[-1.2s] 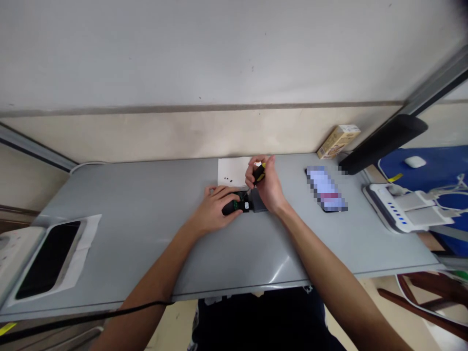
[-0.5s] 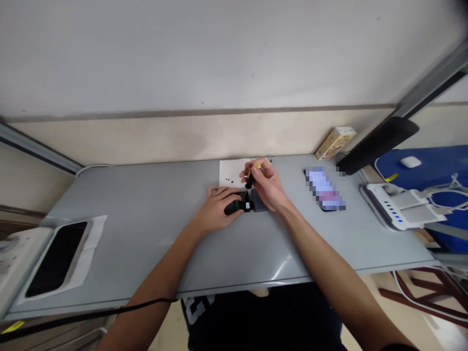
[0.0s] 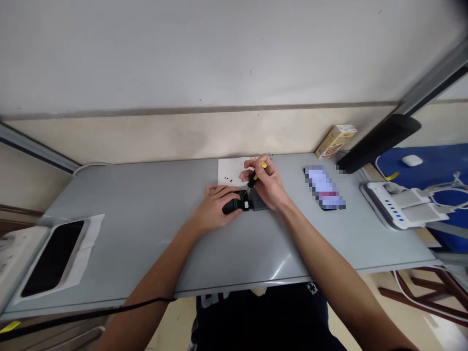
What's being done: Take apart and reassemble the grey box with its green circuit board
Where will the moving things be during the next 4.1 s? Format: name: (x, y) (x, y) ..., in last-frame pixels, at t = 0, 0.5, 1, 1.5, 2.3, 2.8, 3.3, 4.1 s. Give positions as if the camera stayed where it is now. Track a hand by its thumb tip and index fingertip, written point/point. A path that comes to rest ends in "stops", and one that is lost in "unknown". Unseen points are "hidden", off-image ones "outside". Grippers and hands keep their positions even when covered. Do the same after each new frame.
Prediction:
black and yellow screwdriver: (253, 180) (252, 180) (255, 178) (255, 179) (253, 177) (273, 165) (273, 166) (254, 177)
left hand: (241, 208)/(242, 201) (241, 208)/(242, 201) (241, 207)/(241, 201) (241, 208)/(242, 202) (241, 208)/(242, 201) (239, 205)/(240, 200) (225, 190)/(229, 191) (227, 191)/(228, 192)
right hand: (257, 163)/(256, 169) (255, 164)/(256, 170) (258, 162)/(259, 168) (253, 165)/(261, 169) (255, 164)/(252, 168) (280, 150)/(280, 159) (279, 151)/(278, 161) (262, 159)/(260, 167)

